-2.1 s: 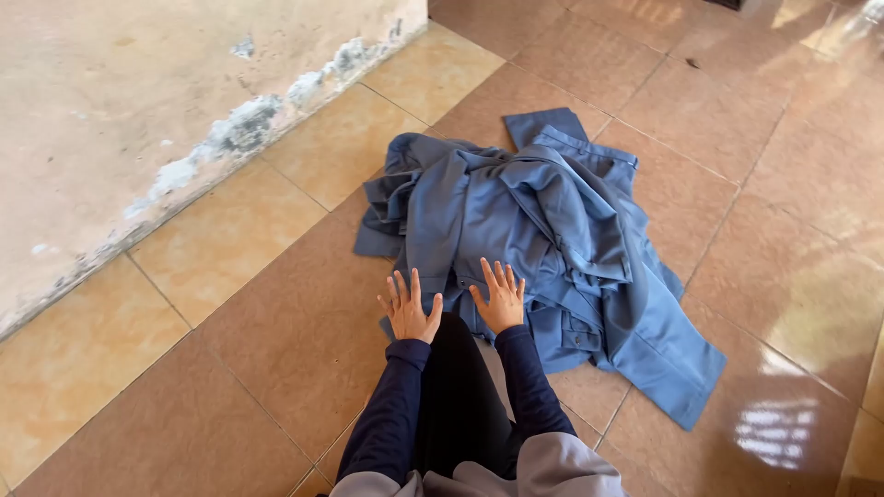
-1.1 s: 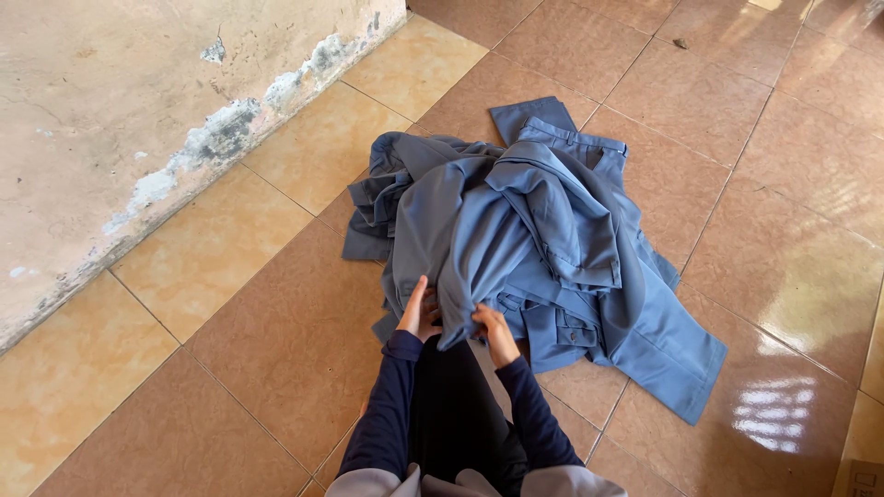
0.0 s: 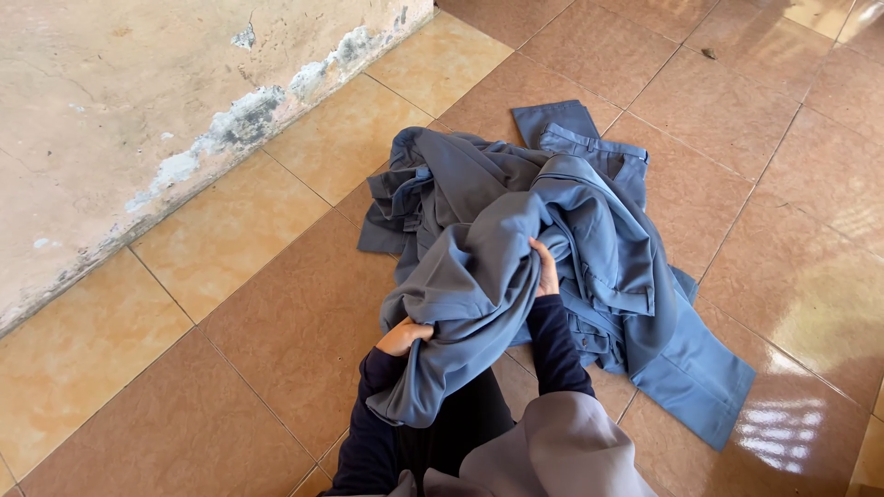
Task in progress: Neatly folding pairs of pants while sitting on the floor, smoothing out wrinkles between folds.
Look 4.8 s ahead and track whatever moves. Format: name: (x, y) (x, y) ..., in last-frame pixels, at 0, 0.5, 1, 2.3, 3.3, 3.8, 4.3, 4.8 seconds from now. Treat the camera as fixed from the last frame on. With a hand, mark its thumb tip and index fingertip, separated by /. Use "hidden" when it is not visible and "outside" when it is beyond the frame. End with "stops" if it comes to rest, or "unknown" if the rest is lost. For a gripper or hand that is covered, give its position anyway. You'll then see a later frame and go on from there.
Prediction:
blue trousers: (467, 290) (484, 321) (436, 304) (354, 330) (222, 405) (240, 399) (236, 404) (223, 409)
left hand: (430, 319)/(426, 305) (504, 335)/(491, 300) (384, 297)/(361, 280) (328, 339)/(306, 326) (242, 423)/(248, 450) (261, 432)/(267, 441) (208, 488)/(161, 496) (164, 482)/(166, 486)
right hand: (531, 240)/(516, 244) (502, 300)/(496, 292) (541, 271)/(519, 287) (358, 311)/(367, 333) (279, 428)/(287, 381) (297, 414)/(293, 385) (311, 394)/(299, 377) (318, 451)/(280, 435)

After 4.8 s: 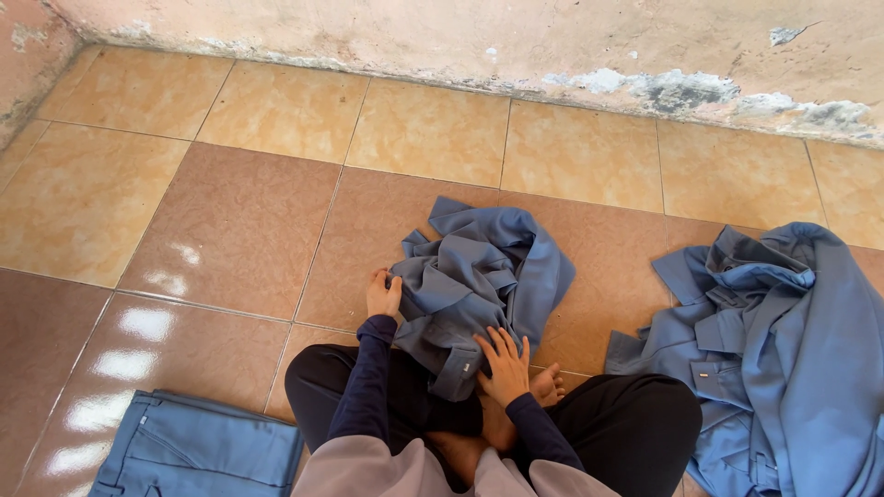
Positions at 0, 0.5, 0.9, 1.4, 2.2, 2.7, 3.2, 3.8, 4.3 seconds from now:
blue trousers: (477, 283) (479, 285) (481, 285) (485, 286) (497, 295) (485, 291) (481, 283) stops
left hand: (400, 277)/(395, 279) (433, 285)/(410, 261) (442, 251)/(438, 255) (460, 289)/(459, 255) (463, 318)/(454, 286) (394, 269)/(403, 250) (428, 286)/(436, 279) (472, 323)/(471, 287) (421, 329)/(454, 308)
right hand: (478, 370)/(474, 334) (487, 346)/(480, 324) (520, 287)/(511, 270) (514, 299)/(505, 287) (587, 281)/(606, 283) (564, 301)/(551, 286) (514, 325)/(502, 314) (491, 308)/(496, 288) (495, 329)/(473, 292)

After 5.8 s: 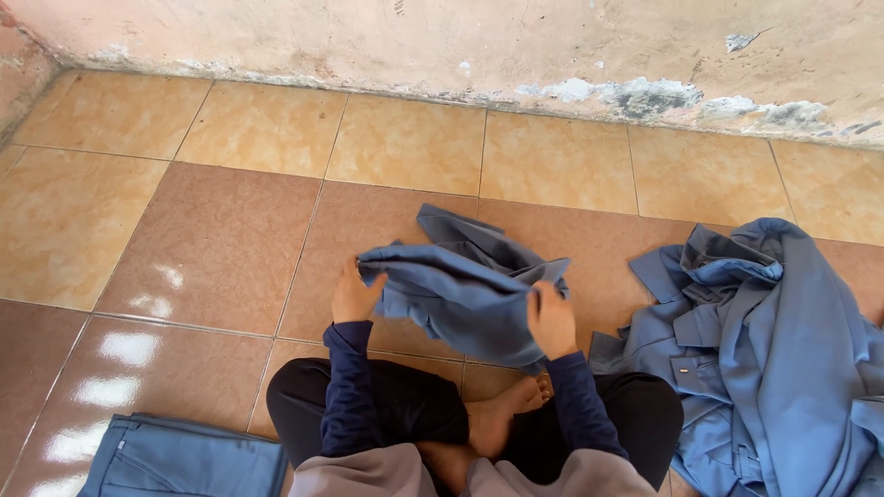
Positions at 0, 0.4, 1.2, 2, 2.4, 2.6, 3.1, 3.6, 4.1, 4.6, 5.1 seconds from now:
blue trousers: (467, 287) (462, 290) (460, 289) (433, 277) (412, 280) (416, 291) (448, 236) (455, 265) (452, 273) (449, 269) (382, 268)
left hand: (384, 276)/(355, 254) (462, 328)/(465, 301) (456, 333)/(452, 321) (390, 270)/(393, 277) (354, 253)/(355, 259) (335, 253)/(328, 259) (322, 202)/(325, 193) (329, 289)/(330, 283) (421, 342)/(417, 311) (391, 307)/(388, 306) (316, 307)/(310, 295)
right hand: (531, 291)/(532, 290) (493, 311)/(499, 306) (491, 324)/(494, 319) (507, 340)/(505, 314) (512, 322)/(512, 303) (528, 315)/(528, 311) (656, 222)/(652, 207) (536, 334)/(530, 323) (528, 351)/(530, 327) (546, 335)/(550, 296) (502, 316)/(497, 290)

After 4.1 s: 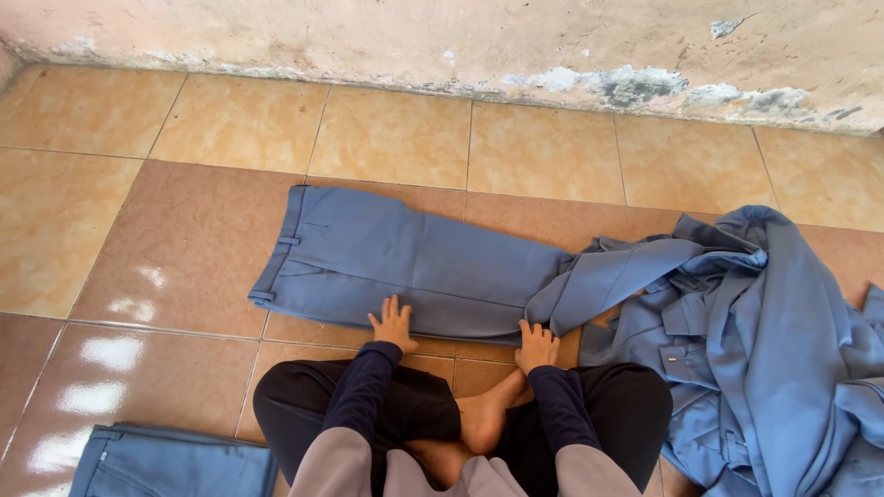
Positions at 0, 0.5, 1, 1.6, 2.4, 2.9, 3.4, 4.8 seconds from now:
blue trousers: (442, 272) (439, 267) (370, 269) (368, 270) (362, 270) (359, 276) stops
left hand: (412, 342)/(407, 311) (381, 308)/(377, 307) (303, 310)/(296, 299) (387, 325)/(394, 295) (337, 311)/(326, 288) (413, 312)/(395, 279) (418, 310)/(403, 283) (438, 339)/(439, 335)
right hand: (520, 348)/(521, 323) (538, 332)/(541, 292) (493, 314)/(487, 288) (520, 317)/(527, 286) (523, 318)/(525, 294) (494, 328)/(511, 305) (496, 321)/(514, 293) (500, 310)/(507, 299)

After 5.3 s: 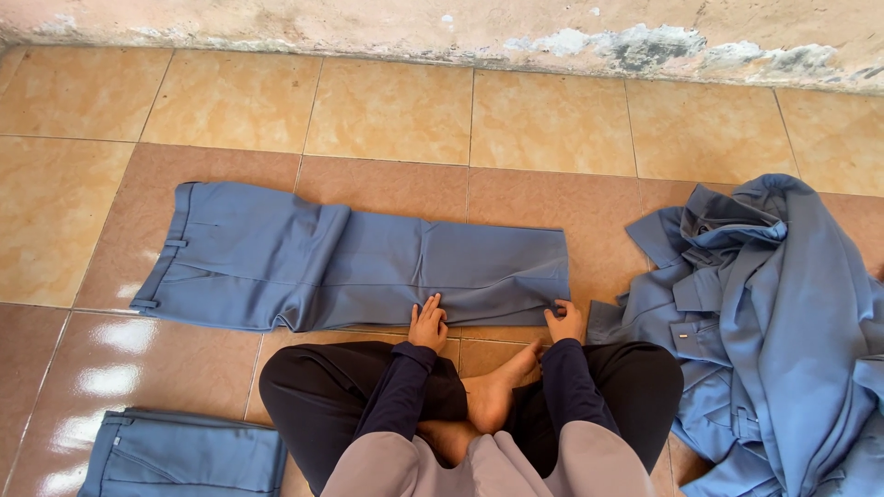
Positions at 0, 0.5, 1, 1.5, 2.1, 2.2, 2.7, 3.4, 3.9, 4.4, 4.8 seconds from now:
left hand: (442, 322)/(442, 319) (441, 323)/(442, 320) (441, 320)/(442, 318) (421, 327)/(420, 320) (423, 329)/(421, 325) (424, 329)/(421, 325) (424, 327)/(423, 323) (424, 324)/(417, 303) (449, 308)/(450, 305) (508, 295)/(503, 300) (457, 287)/(452, 288)
right hand: (546, 310)/(556, 301) (552, 300)/(565, 299) (557, 302)/(567, 304) (562, 309)/(568, 309) (566, 300)/(572, 301) (564, 301)/(574, 301) (558, 301)/(573, 297) (580, 288)/(595, 277) (530, 308)/(534, 305) (508, 315)/(509, 307) (534, 309)/(543, 288)

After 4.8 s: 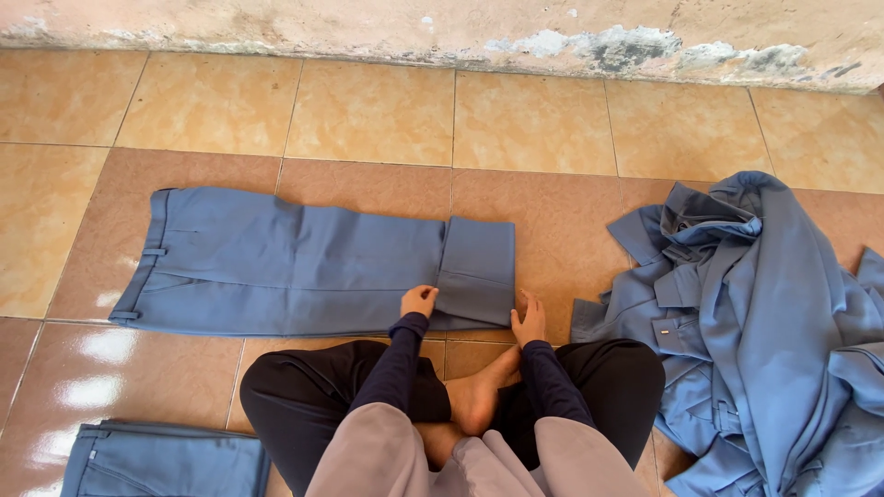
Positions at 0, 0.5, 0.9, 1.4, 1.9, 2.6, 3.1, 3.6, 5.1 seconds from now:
blue trousers: (325, 268) (303, 271) (289, 273) (279, 271) (330, 267) (447, 273) (448, 275) (435, 275) (401, 274)
left hand: (437, 289)/(433, 290) (359, 288)/(355, 289) (309, 285)/(307, 287) (310, 302)/(285, 292) (341, 304)/(326, 286) (361, 305)/(344, 283) (370, 313)/(354, 286) (370, 312)/(354, 284) (393, 283)/(388, 279)
right hand: (513, 309)/(522, 288) (478, 310)/(489, 298) (455, 317)/(464, 304) (432, 315)/(442, 304) (488, 300)/(494, 291) (587, 284)/(593, 279) (574, 289)/(575, 281) (524, 301)/(527, 297) (482, 317)/(489, 294)

